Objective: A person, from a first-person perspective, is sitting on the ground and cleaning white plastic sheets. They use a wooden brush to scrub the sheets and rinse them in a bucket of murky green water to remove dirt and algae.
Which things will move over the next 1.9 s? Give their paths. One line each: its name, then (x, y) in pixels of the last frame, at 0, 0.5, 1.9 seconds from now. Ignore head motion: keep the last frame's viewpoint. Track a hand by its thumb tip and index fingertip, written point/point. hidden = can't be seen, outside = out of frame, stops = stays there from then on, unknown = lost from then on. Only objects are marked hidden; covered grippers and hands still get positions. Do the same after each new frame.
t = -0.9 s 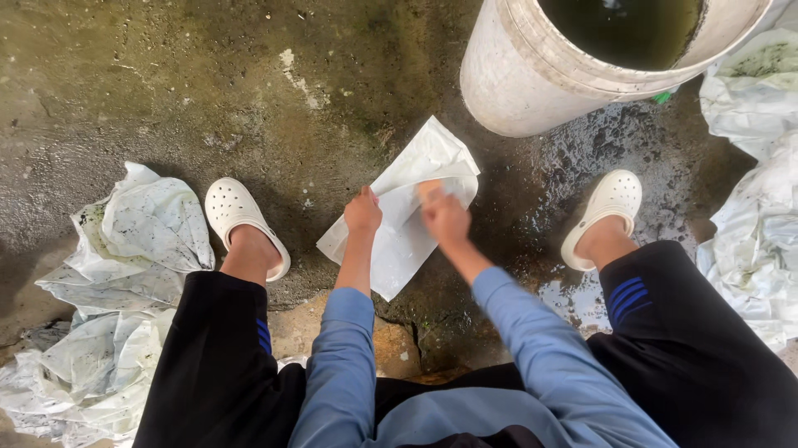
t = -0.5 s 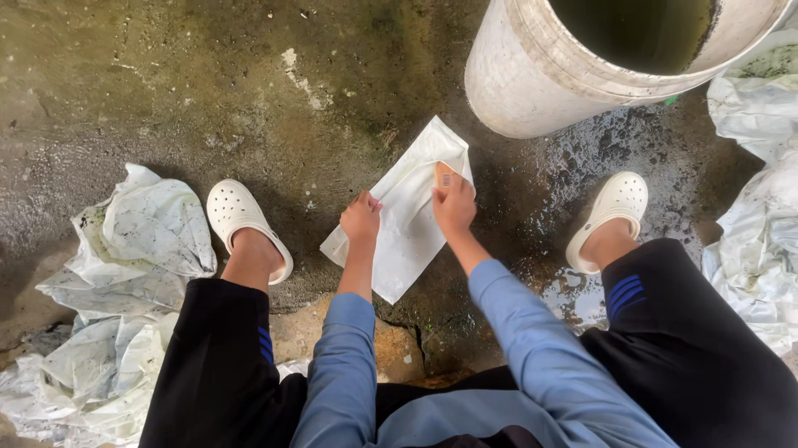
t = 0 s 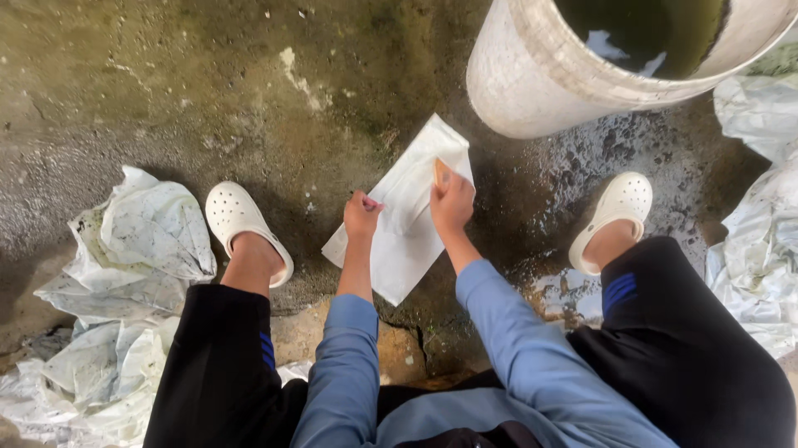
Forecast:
wooden scrub brush: (441, 174) (393, 234) (384, 211)
left hand: (388, 209)/(374, 209) (379, 209)/(374, 207) (371, 213)/(375, 212)
right hand: (431, 190)/(446, 177) (395, 254)/(394, 229) (381, 230)/(382, 200)

